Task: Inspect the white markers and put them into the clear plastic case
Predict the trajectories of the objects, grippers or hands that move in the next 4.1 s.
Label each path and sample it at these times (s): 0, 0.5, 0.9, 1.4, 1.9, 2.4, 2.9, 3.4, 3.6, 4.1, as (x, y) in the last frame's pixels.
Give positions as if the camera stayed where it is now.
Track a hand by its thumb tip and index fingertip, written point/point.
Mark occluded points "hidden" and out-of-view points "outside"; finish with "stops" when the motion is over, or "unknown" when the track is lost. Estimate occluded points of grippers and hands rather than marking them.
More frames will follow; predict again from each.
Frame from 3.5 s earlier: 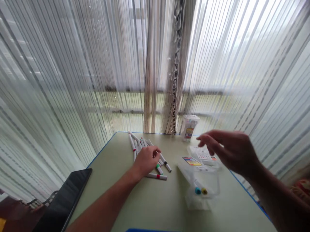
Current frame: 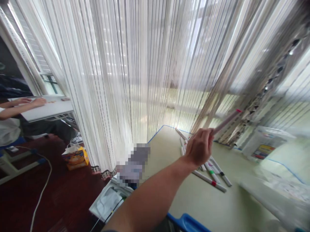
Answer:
white marker with pink ends: (223, 124) (254, 152) (236, 143) (220, 138) (220, 140) (221, 141) (218, 140) (219, 141) (223, 142) (223, 142)
left hand: (212, 137)/(213, 130) (231, 153)/(233, 146) (221, 148)/(219, 144) (211, 146)/(209, 145) (213, 146)/(212, 146) (214, 147)/(211, 147) (212, 147)/(208, 146) (213, 147)/(210, 147) (217, 149)/(213, 148) (216, 149)/(213, 147)

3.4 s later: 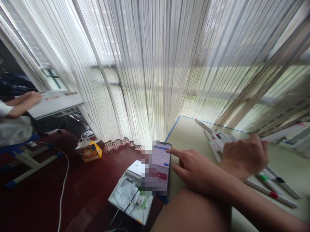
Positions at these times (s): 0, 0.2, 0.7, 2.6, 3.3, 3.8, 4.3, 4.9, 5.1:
white marker with pink ends: (279, 135) (287, 138) (286, 137) outside outside outside outside outside outside
left hand: (269, 145)/(257, 143) (277, 148)/(263, 145) (275, 147)/(264, 144) outside outside outside outside outside outside
right hand: (175, 164)/(167, 154) (180, 170)/(167, 165) (181, 170)/(167, 163) unknown

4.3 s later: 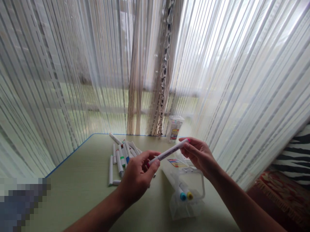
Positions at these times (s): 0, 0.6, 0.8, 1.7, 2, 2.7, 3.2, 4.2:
white marker with pink ends: (168, 152) (173, 139) (162, 126) (163, 152) (165, 152) (165, 154) stops
left hand: (160, 160)/(162, 156) (158, 157)/(156, 151) (143, 144)/(144, 136) (156, 154)/(156, 153) (154, 154)/(155, 153) (156, 157)/(155, 154) (155, 155)/(156, 156) (157, 156)/(157, 156)
right hand: (184, 145)/(179, 141) (174, 136)/(167, 138) (167, 132)/(163, 141) (176, 151)/(171, 149) (180, 151)/(174, 148) (176, 153)/(174, 150) (176, 153)/(175, 152) (176, 153)/(175, 153)

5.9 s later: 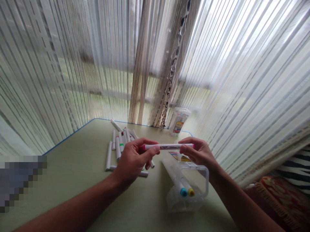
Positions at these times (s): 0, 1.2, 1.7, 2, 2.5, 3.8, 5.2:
left hand: (161, 148)/(159, 146) (154, 140)/(157, 139) (149, 138)/(155, 137) (150, 140)/(156, 139) (161, 148)/(158, 146) (153, 139)/(157, 140) (162, 150)/(160, 149)
right hand: (180, 146)/(179, 144) (185, 142)/(179, 140) (190, 142)/(180, 138) (190, 141)/(181, 138) (181, 145)/(180, 144) (186, 138)/(180, 136) (181, 145)/(181, 144)

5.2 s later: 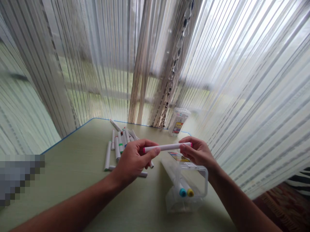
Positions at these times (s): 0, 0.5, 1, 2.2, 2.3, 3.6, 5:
left hand: (162, 150)/(159, 149) (162, 149)/(160, 148) (162, 148)/(161, 147) (162, 151)/(162, 150) (162, 151)/(162, 150) (162, 154)/(163, 155) (162, 154)/(163, 156)

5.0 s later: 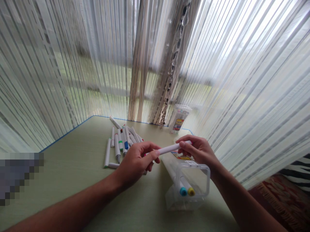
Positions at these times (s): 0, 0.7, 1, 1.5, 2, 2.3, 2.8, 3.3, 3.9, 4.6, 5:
white marker with pink ends: (168, 149) (168, 149) (168, 149) (168, 149) (168, 149) (168, 149) (168, 150) (168, 149) (168, 145) (168, 142) (166, 141)
left hand: (162, 151)/(163, 153) (162, 151)/(163, 153) (162, 151)/(163, 153) (161, 151)/(163, 153) (161, 152)/(163, 154) (162, 151)/(163, 153) (162, 151)/(163, 153) (162, 151)/(162, 153) (158, 145)/(160, 146) (158, 142)/(158, 142) (156, 140)/(157, 142)

